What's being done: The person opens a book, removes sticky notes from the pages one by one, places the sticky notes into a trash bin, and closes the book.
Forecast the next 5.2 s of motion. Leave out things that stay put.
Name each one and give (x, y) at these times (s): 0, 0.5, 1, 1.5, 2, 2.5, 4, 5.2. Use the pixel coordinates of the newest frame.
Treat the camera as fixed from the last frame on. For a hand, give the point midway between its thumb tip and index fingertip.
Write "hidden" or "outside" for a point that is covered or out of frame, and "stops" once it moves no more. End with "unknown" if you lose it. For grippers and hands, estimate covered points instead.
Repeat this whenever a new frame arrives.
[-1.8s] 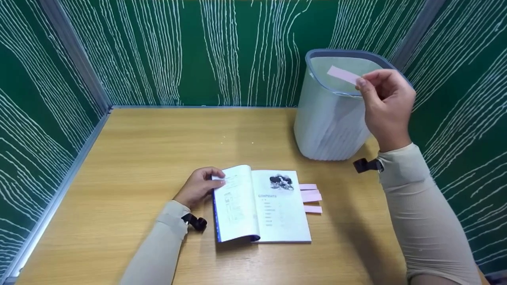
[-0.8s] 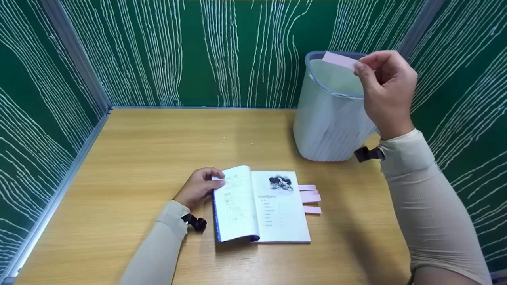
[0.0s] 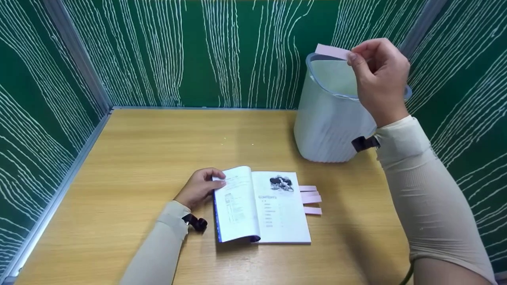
pink sticky strip: (334, 52) (335, 55) (333, 70) hidden hidden hidden hidden hidden
left hand: (236, 180) (236, 179) (236, 179) (236, 179) (235, 180) (236, 179) (236, 179) (231, 167)
right hand: (362, 49) (360, 54) (355, 66) (358, 72) (322, 152) (315, 178) (311, 184) (272, 229)

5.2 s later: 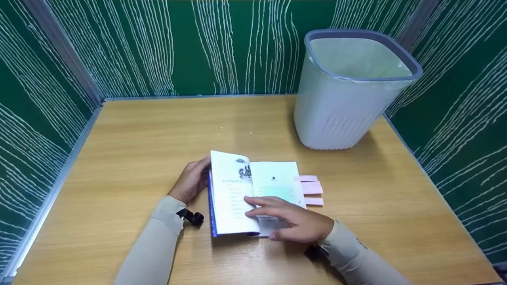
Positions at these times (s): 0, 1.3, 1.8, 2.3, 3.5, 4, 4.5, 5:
green square sticky note: (277, 192) (277, 192) (276, 202) (276, 199) (283, 187) (285, 185) (286, 185) (289, 184)
left hand: (227, 159) (230, 168) stops
right hand: (270, 223) (283, 205) (285, 203) (286, 198) (300, 184) (303, 180) (304, 180) (309, 174)

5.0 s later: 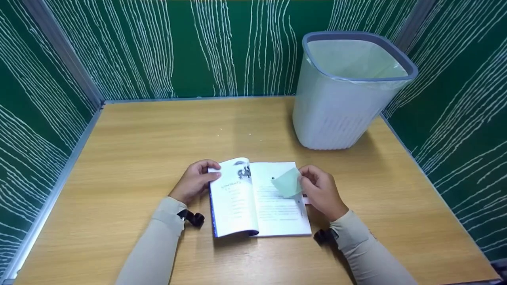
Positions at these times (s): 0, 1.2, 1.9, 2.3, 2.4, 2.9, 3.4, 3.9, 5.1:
green square sticky note: (288, 183) (295, 177) (293, 177) (294, 178) (294, 178) (293, 180) (290, 184) (290, 186) (296, 166)
right hand: (308, 174) (304, 176) (305, 173) (306, 173) (306, 173) (305, 174) (303, 177) (302, 179) (313, 163)

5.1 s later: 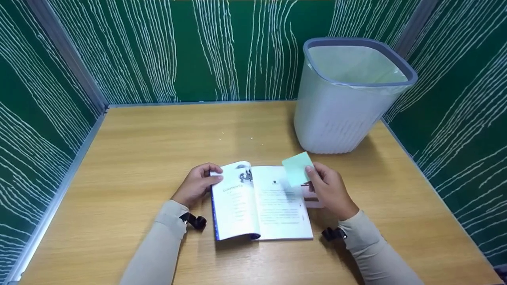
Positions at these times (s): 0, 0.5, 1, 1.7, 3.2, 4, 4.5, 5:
green square sticky note: (298, 169) (309, 148) (332, 113) (345, 76) (367, 62) (355, 74) hidden hidden
right hand: (315, 167) (327, 153) (351, 121) (368, 85) (384, 68) (382, 69) (372, 86) (333, 148)

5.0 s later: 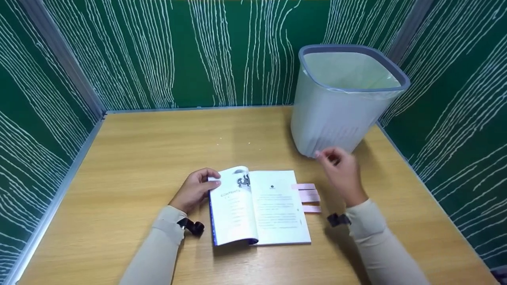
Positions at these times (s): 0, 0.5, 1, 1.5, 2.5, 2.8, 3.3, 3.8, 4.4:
pink sticky strip: (303, 186) (303, 186) (303, 186) (303, 186) (301, 185) (300, 183) (302, 179) (304, 174) (306, 172)
right hand: (328, 153) (319, 177) (315, 182) (316, 184) (317, 180) (317, 180) (319, 178) stops

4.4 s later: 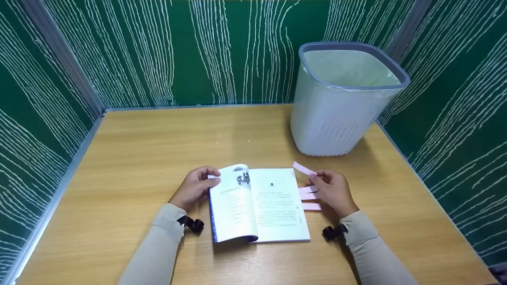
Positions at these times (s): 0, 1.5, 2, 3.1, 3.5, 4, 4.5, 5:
pink sticky strip: (305, 169) (307, 162) (312, 154) (326, 127) (330, 116) (331, 104) (333, 91) (334, 77)
right hand: (320, 174) (326, 168) (331, 160) (347, 135) (351, 124) (353, 112) (356, 99) (357, 83)

